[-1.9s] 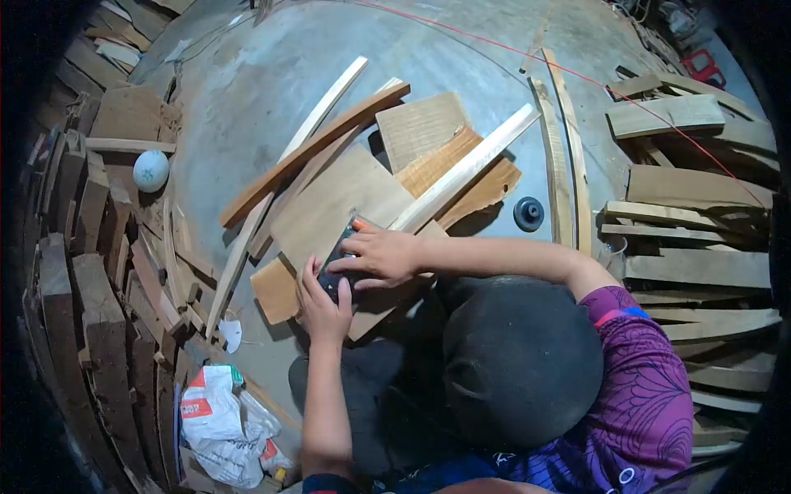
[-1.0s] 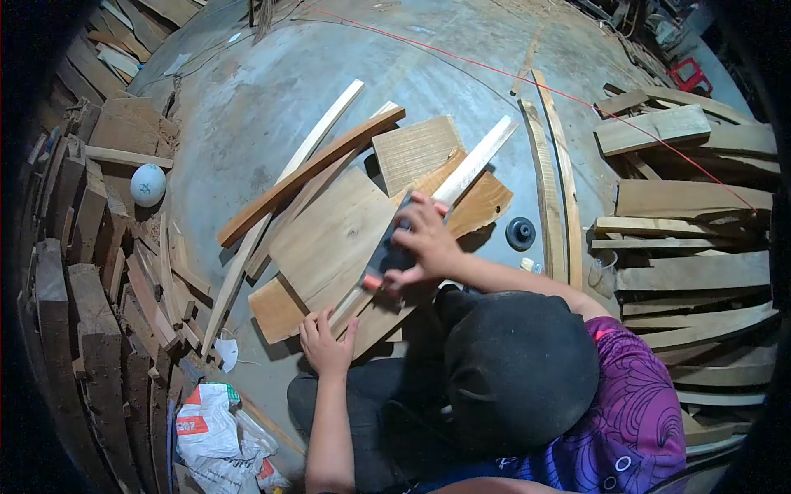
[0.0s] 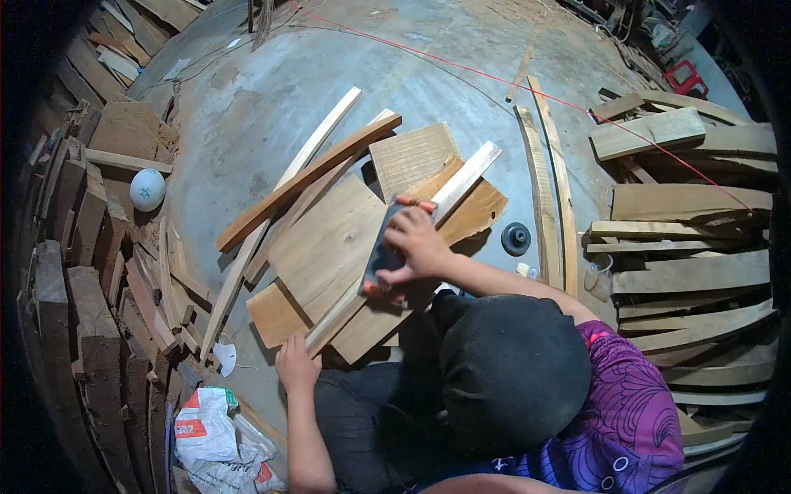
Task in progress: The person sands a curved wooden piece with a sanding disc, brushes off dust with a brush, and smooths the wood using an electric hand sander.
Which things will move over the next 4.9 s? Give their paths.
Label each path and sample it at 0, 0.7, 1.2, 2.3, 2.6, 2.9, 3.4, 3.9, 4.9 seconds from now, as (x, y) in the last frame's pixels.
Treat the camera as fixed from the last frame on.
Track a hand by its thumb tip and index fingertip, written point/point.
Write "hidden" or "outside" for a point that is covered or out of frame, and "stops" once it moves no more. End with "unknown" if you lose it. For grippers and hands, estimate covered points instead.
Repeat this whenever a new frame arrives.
black hand sander with orange clamps: (398, 249) (418, 218) (422, 228) (453, 188) (458, 180) (427, 233) (421, 249) (435, 212) (474, 166)
right hand: (387, 265)/(396, 233) (406, 227)/(418, 199) (408, 241)/(421, 207) (430, 194)/(450, 170) (434, 188)/(454, 163) (416, 249)/(429, 214) (414, 258)/(421, 236) (428, 214)/(436, 202) (469, 161)/(480, 158)

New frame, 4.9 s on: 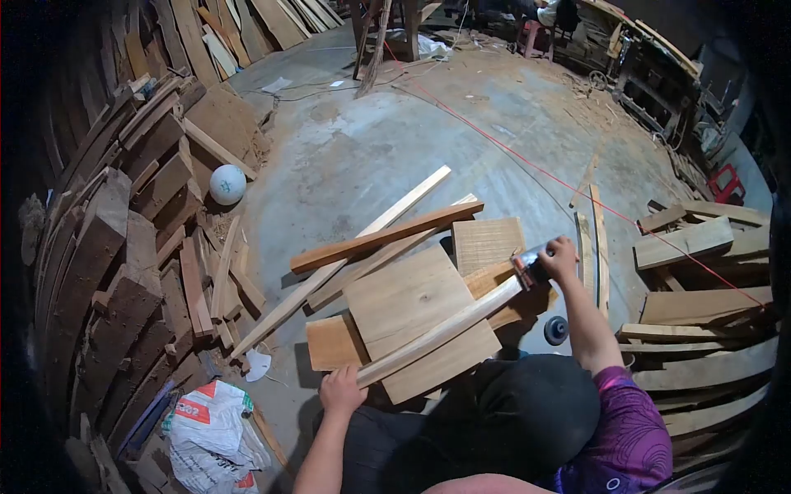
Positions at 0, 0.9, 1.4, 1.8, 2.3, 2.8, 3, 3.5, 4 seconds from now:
black hand sander with orange clamps: (539, 261) (473, 320) (501, 289) (539, 258) (534, 267) (521, 284) (540, 262) (384, 367) (328, 362)
pale curved wooden strip: (460, 322) (458, 325) (460, 323) (460, 323) (466, 319) (461, 322) (463, 321) (444, 331) (451, 329)
left hand: (364, 385)/(355, 372) (363, 387)/(355, 372) (364, 385)/(355, 371) (364, 385)/(355, 372) (360, 385)/(354, 370) (359, 386)/(352, 372) (363, 384)/(353, 371) (406, 386)/(389, 348) (334, 357)/(317, 363)
right hand: (536, 255)/(545, 255) (475, 316)/(484, 309) (499, 283)/(508, 276) (537, 245)/(543, 246) (534, 256)/(541, 258) (522, 273)/(528, 271) (540, 249)/(547, 249) (451, 311)/(451, 281) (517, 285)/(523, 287)

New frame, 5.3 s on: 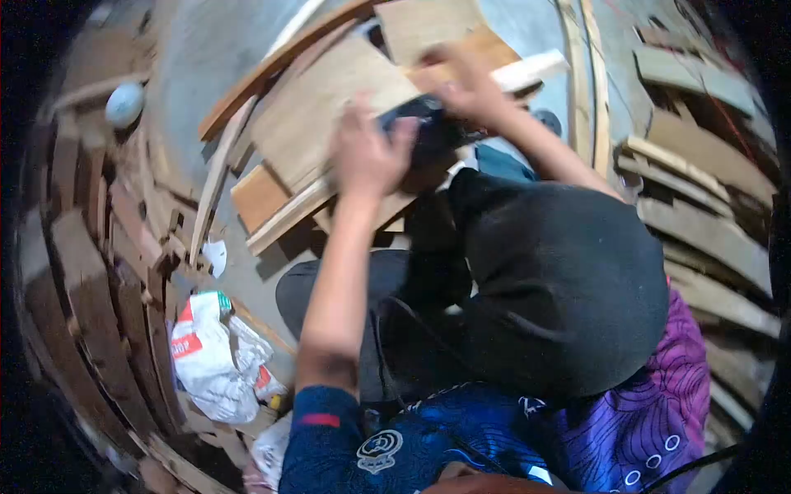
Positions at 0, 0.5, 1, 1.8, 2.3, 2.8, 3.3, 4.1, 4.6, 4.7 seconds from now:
black hand sander with orange clamps: (418, 131) (519, 55) (478, 69) (473, 73) (349, 169) (346, 213) (311, 229) (243, 246) (307, 206) (268, 228)
left hand: (410, 121)/(368, 98) (346, 209)/(313, 197) (345, 206)/(305, 191) (348, 204)/(296, 186) (329, 214)/(275, 188) (349, 185)/(342, 175) (324, 230)/(304, 231) (243, 238)/(235, 250) (313, 204)/(286, 219) (268, 219)/(254, 231)
right hand: (427, 81)/(425, 65) (510, 50)/(519, 37) (471, 60)/(485, 47) (446, 69)/(471, 46) (393, 162)/(372, 130) (398, 185)/(362, 154) (427, 126)/(417, 103) (487, 72)/(504, 82) stops

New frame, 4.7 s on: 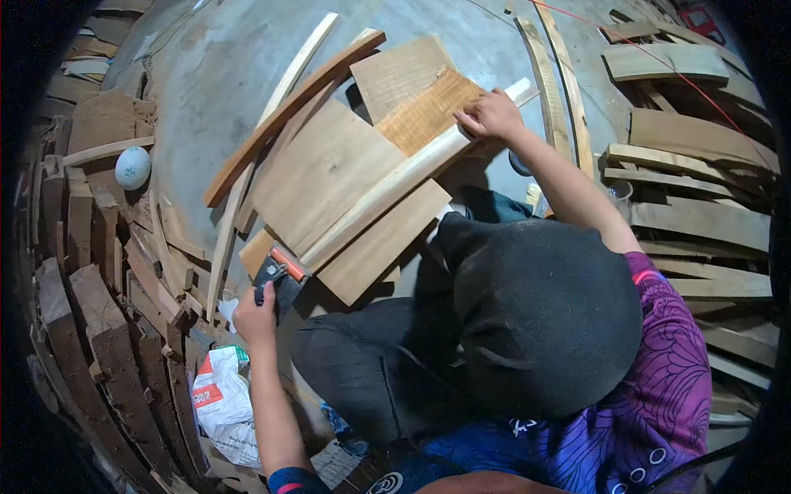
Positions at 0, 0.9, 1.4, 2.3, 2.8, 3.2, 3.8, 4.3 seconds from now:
black hand sander with orange clamps: (274, 287) (307, 246) (328, 232) (344, 225) (391, 172) (426, 151) (376, 172) (407, 172)
pale curved wooden strip: (402, 180) (384, 192) (384, 192) (384, 192) (384, 192) (370, 182) (366, 215) (372, 209)
left hand: (274, 279)/(262, 289) (312, 228)/(293, 246) (345, 217)/(329, 215) outside/(126, 455) (186, 326)/(178, 309) (186, 467)/(149, 433) (219, 401)/(170, 361) (217, 374)/(154, 324)
right hand: (455, 116)/(473, 123) (522, 482)/outside (320, 248)/(283, 216) (363, 223)/(332, 209) (379, 173)/(387, 144) (421, 138)/(433, 125) (378, 176)/(380, 148) (400, 171)/(404, 149)

